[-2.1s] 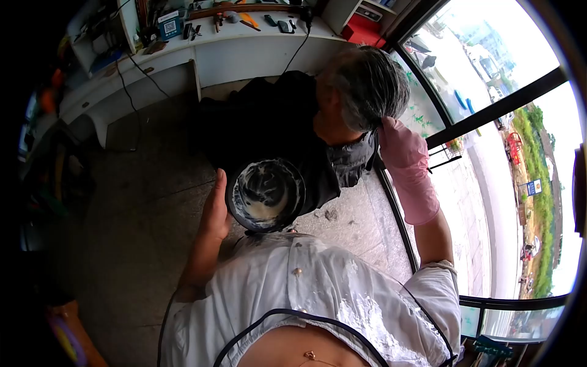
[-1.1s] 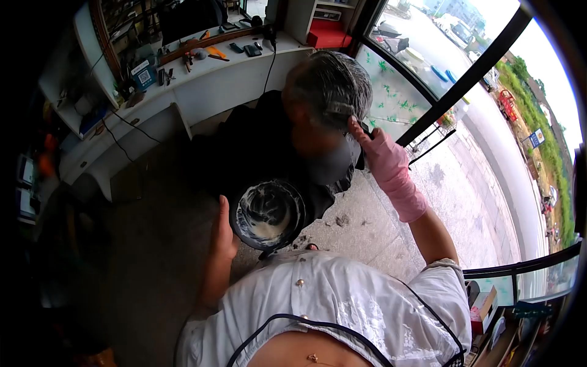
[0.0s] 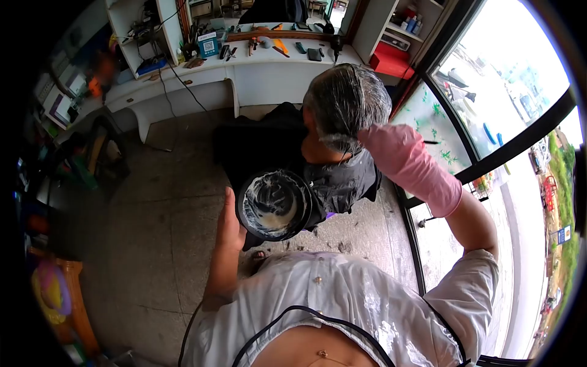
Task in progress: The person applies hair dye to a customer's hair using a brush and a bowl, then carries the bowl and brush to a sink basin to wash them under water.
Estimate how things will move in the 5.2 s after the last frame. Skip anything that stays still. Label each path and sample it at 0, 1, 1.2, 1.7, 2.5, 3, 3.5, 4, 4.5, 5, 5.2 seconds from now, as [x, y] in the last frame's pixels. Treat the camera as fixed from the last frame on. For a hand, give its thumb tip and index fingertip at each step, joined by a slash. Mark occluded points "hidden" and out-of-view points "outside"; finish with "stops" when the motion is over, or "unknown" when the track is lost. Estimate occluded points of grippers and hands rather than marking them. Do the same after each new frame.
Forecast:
black tint brush with comb: [353, 139] [348, 130] [349, 148] [360, 87] [374, 89] [347, 141] [315, 87] [348, 97] [364, 126] [312, 124] [332, 114]
right hand: [370, 141]/[369, 137] [374, 133]/[363, 127] [372, 145]/[357, 136] [379, 98]/[372, 86] [386, 103]/[379, 93] [371, 146]/[359, 137] [340, 70]/[324, 69] [369, 83]/[358, 84] [396, 117]/[373, 114] [325, 95]/[314, 100] [344, 94]/[334, 97]

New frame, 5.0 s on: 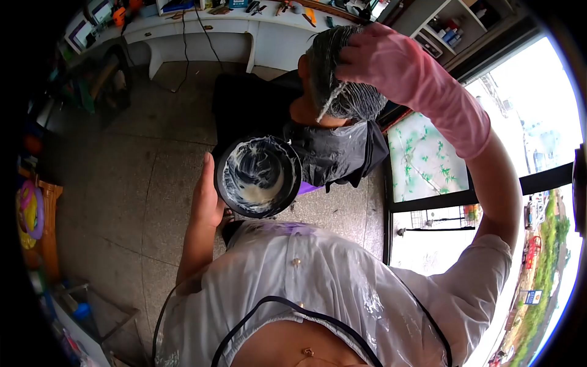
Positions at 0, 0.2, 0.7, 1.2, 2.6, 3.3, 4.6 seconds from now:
black hair dye bowl: [259, 176] [259, 178] [257, 177] [258, 175] [258, 176] [267, 189] [261, 177]
black tint brush with comb: [336, 95] [361, 91] [372, 104] [353, 72] [372, 138] [291, 201] [377, 152]
left hand: [205, 151]/[240, 153] [205, 152]/[243, 153] [206, 152]/[241, 156] [205, 154]/[239, 154] [209, 152]/[240, 158] [240, 189]/[247, 164] [216, 150]/[241, 154]
right hand: [362, 67]/[347, 68] [382, 73]/[370, 72] [397, 86]/[382, 85] [378, 47]/[365, 50] [395, 140]/[391, 134] [306, 211]/[301, 214] [374, 163]/[375, 158]

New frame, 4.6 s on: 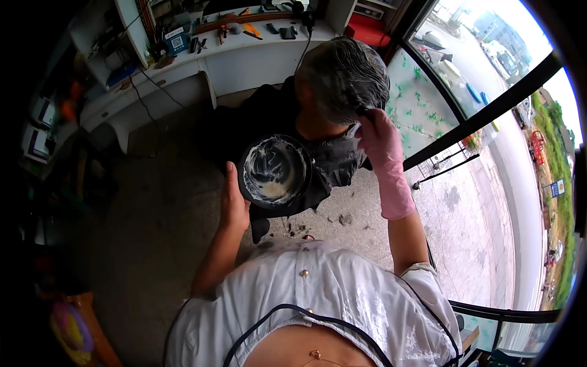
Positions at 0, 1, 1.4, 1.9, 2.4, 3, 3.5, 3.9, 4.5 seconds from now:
black tint brush with comb: [361, 109] [373, 94] [382, 61] [379, 54] [374, 52] [354, 40] [351, 45] [385, 73] [377, 64]
right hand: [363, 119]/[362, 115] [370, 107]/[368, 99] [408, 74]/[394, 55] [410, 62]/[391, 52] [406, 55]/[387, 49] [381, 52]/[363, 48] [377, 49]/[363, 45] [422, 69]/[397, 60] [391, 61]/[394, 63]

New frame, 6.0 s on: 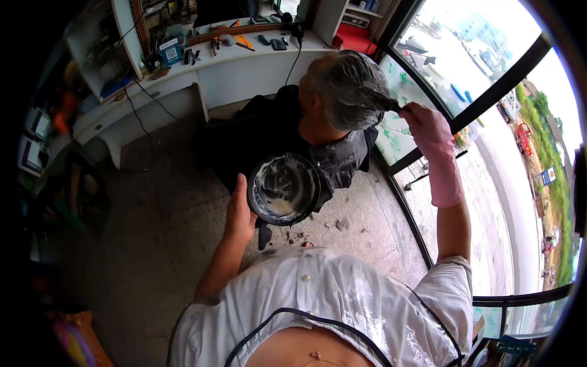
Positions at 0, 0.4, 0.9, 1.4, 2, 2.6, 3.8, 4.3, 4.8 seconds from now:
black hair dye bowl: [283, 188] [282, 189] [284, 188] [283, 189] [283, 189] [285, 187] [290, 176] [296, 182] [294, 181]
black tint brush with comb: [387, 103] [384, 121] [366, 126] [350, 126] [325, 180] [297, 190] [307, 171] [369, 116] [393, 106]
left hand: [239, 175]/[260, 175] [241, 174]/[261, 176] [242, 171]/[265, 174] [240, 174]/[262, 174] [246, 174]/[266, 179] [248, 170]/[274, 174] [254, 173]/[270, 173] stops
right hand: [404, 114]/[406, 114] [398, 130]/[398, 126] [373, 136]/[375, 130] [352, 136]/[354, 133] [340, 192]/[342, 185] [316, 193]/[318, 188] [332, 185]/[332, 175] [375, 127]/[364, 124] [395, 123]/[388, 126]

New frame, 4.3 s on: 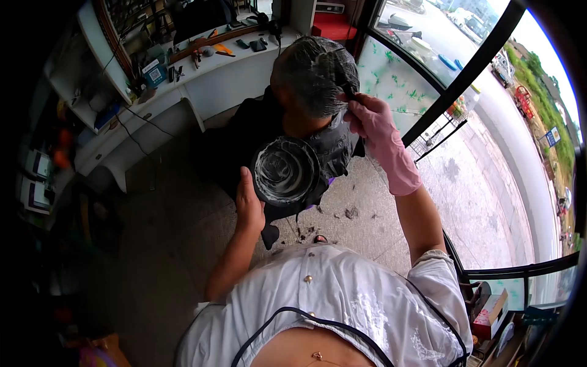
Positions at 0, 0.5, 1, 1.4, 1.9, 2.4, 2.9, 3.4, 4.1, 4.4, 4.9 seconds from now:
black hair dye bowl: [285, 172] [282, 171] [280, 171] [278, 171] [282, 173] [275, 175] [270, 165] [282, 162] [300, 158] [306, 152] [311, 153]
black tint brush with comb: [346, 92] [370, 78] [360, 53] [345, 46] [337, 39] [353, 33] [357, 39] [342, 31] [368, 51] [357, 81] [374, 67]
left hand: [243, 168]/[257, 167] [239, 168]/[256, 165] [236, 168]/[253, 165] [236, 169]/[252, 168] [239, 169]/[254, 167] [234, 177]/[250, 172] [236, 185]/[241, 169] unknown
right hand: [354, 102]/[343, 101] [375, 94]/[369, 98] [368, 68]/[366, 76] [359, 58]/[360, 66] [344, 49]/[345, 55] [367, 42]/[364, 46] [381, 44]/[366, 39] [359, 36]/[351, 32] [387, 61]/[379, 47] [379, 82]/[366, 72] [392, 74]/[387, 80]

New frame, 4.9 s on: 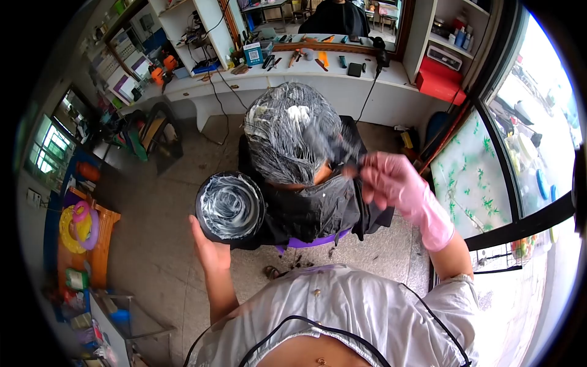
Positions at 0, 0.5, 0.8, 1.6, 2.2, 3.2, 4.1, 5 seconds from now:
black hair dye bowl: [230, 206] [223, 215] [222, 217] [225, 215] [219, 216] hidden [216, 223] [220, 223]
black tint brush with comb: [338, 150] [323, 99] [307, 77] [308, 104] [293, 99] [331, 168] [300, 164] [310, 183]
left hand: [191, 217]/[208, 202] [186, 227]/[202, 211] [185, 230]/[201, 213] [184, 226]/[202, 210] [183, 230]/[198, 214] unknown
right hand: [365, 171]/[353, 176] [349, 124]/[348, 117] [327, 85]/[321, 92] [337, 116]/[328, 112] [310, 92]/[311, 100] [356, 184]/[346, 161] [333, 175]/[308, 155] [338, 197]/[318, 177]

